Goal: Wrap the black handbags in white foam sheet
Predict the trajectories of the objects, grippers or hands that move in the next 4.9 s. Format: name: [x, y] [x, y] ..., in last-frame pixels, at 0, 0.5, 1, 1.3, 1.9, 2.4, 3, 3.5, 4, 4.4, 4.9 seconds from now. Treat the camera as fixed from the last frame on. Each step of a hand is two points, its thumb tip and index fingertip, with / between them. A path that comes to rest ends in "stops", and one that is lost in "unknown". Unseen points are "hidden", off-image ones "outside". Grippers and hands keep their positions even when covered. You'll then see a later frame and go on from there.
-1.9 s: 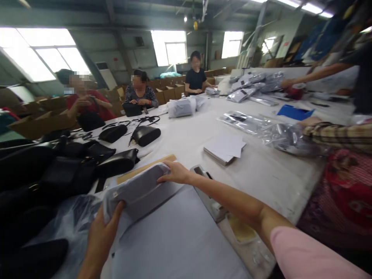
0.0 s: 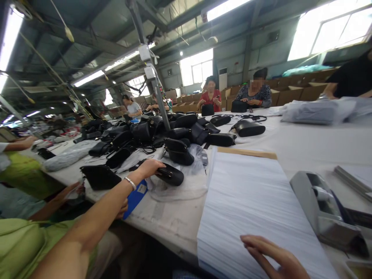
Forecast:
black handbag: [170, 174] [211, 201] [250, 216] [252, 208] [245, 191] [247, 193] [247, 193] [247, 193] [246, 208] stops
white foam sheet: [250, 209] [250, 209] [250, 209] [250, 209] [250, 209] [250, 209] [241, 216] [249, 234] [250, 242] stops
left hand: [160, 171]/[166, 167] [211, 214]/[219, 205] [226, 241]/[211, 192] [206, 206]/[215, 185] [201, 189]/[209, 179] [229, 266]/[238, 246] [230, 244]/[233, 243] outside/[236, 278] [228, 219]/[226, 193] [224, 210]/[222, 190] [228, 210]/[228, 193]
right hand: [249, 255]/[242, 245] [240, 202]/[229, 196] [269, 209]/[266, 204] [269, 199]/[264, 193] [262, 187]/[268, 181] outside/[268, 256] outside/[273, 263] outside [280, 238]/[287, 216] [270, 226]/[274, 206] [312, 237]/[308, 223]

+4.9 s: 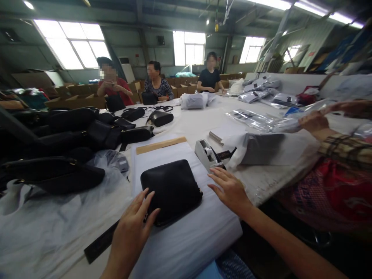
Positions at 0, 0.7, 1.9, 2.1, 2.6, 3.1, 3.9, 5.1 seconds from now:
white foam sheet: [183, 221] [183, 221] [183, 221] [183, 221] [157, 161] [157, 160] [162, 161] [176, 191]
left hand: [156, 211]/[152, 192] [174, 210]/[170, 190] [177, 211]/[170, 191] [177, 210]/[170, 191] [170, 204]/[170, 191] [165, 202]/[170, 191] [140, 168]/[142, 149] unknown
right hand: [210, 184]/[207, 176] [230, 194]/[229, 187] [172, 151]/[173, 146] [171, 150]/[172, 148] [170, 146]/[172, 148] [173, 146]/[174, 143] [186, 155]/[180, 154] [175, 220]/[168, 192]

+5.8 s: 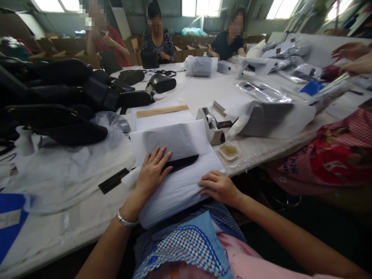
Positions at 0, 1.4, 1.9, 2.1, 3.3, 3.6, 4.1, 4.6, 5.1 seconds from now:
white foam sheet: [174, 163] [172, 147] [171, 148] [171, 148] [170, 150] [170, 149] [173, 148] [170, 150] [170, 151]
strip of clear tape: hidden hidden hidden hidden [215, 121] [219, 138] [230, 136] [196, 135] [181, 134]
left hand: [171, 167]/[171, 152] [159, 156]/[162, 154] [158, 146]/[160, 140] [164, 150]/[170, 142] [169, 157]/[178, 148] stops
right hand: [202, 193]/[199, 185] [186, 151]/[182, 149] [182, 142]/[185, 143] [181, 141]/[184, 141] [221, 127]/[218, 129] [220, 138]/[219, 142] [238, 139]/[230, 138] [198, 140]/[201, 138] [182, 139]/[186, 133]

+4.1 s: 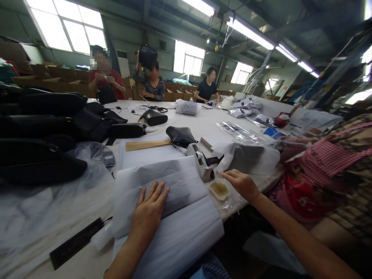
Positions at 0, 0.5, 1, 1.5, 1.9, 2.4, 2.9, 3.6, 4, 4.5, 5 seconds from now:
white foam sheet: [163, 188] [160, 191] [160, 192] [159, 191] [161, 189] [163, 185] [161, 188] [157, 193] [158, 193] [157, 194] [160, 189]
strip of clear tape: [220, 175] [188, 175] [172, 171] stops
strip of clear tape: hidden hidden hidden hidden hidden [207, 161] [209, 172] [201, 176] [146, 183] [141, 183] [149, 179]
left hand: [161, 201]/[169, 189] [161, 200]/[169, 188] [161, 200]/[169, 189] [160, 200]/[169, 189] [154, 199]/[169, 189] [152, 197]/[168, 189] unknown
right hand: [227, 179]/[219, 177] [190, 180]/[193, 177] [173, 177]/[177, 170] [200, 156]/[201, 155] [202, 162]/[202, 167] [213, 165]/[208, 169] [209, 172]/[211, 179] [206, 176]/[201, 178] [150, 188]/[158, 185] [144, 189]/[143, 182] [157, 167]/[163, 163]

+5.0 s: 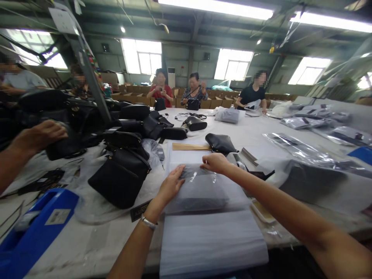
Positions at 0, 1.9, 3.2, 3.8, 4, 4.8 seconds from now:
black handbag: [201, 188] [206, 146] [237, 130] stops
white foam sheet: [201, 188] [205, 148] [237, 130] stops
black handbag: [220, 144] [220, 144] [221, 137] [210, 151] [204, 179] [203, 184]
right hand: [201, 168]/[206, 166] [233, 137]/[229, 134] [229, 127]/[228, 135] [228, 133]/[221, 137] [222, 160]/[218, 158] [219, 175]/[218, 172]

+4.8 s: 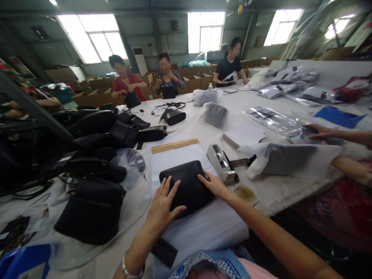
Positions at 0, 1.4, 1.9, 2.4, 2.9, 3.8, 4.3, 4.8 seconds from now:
white foam sheet: [195, 221] [195, 221] [167, 154] [170, 150] [182, 163] [184, 199] [187, 210] [200, 229]
left hand: [181, 204]/[178, 181] [182, 210]/[184, 184] [188, 210]/[184, 185] [167, 159]/[166, 149] [176, 170]/[177, 164] [161, 235]/[147, 214] [133, 225]/[140, 214] [177, 203]/[185, 188]
right hand: [198, 176]/[198, 171] [185, 151]/[182, 151] [184, 151]/[183, 153] [191, 156]/[186, 156] [191, 169]/[187, 153] [198, 194]/[195, 195] [200, 197]/[198, 198] [203, 198]/[199, 200]

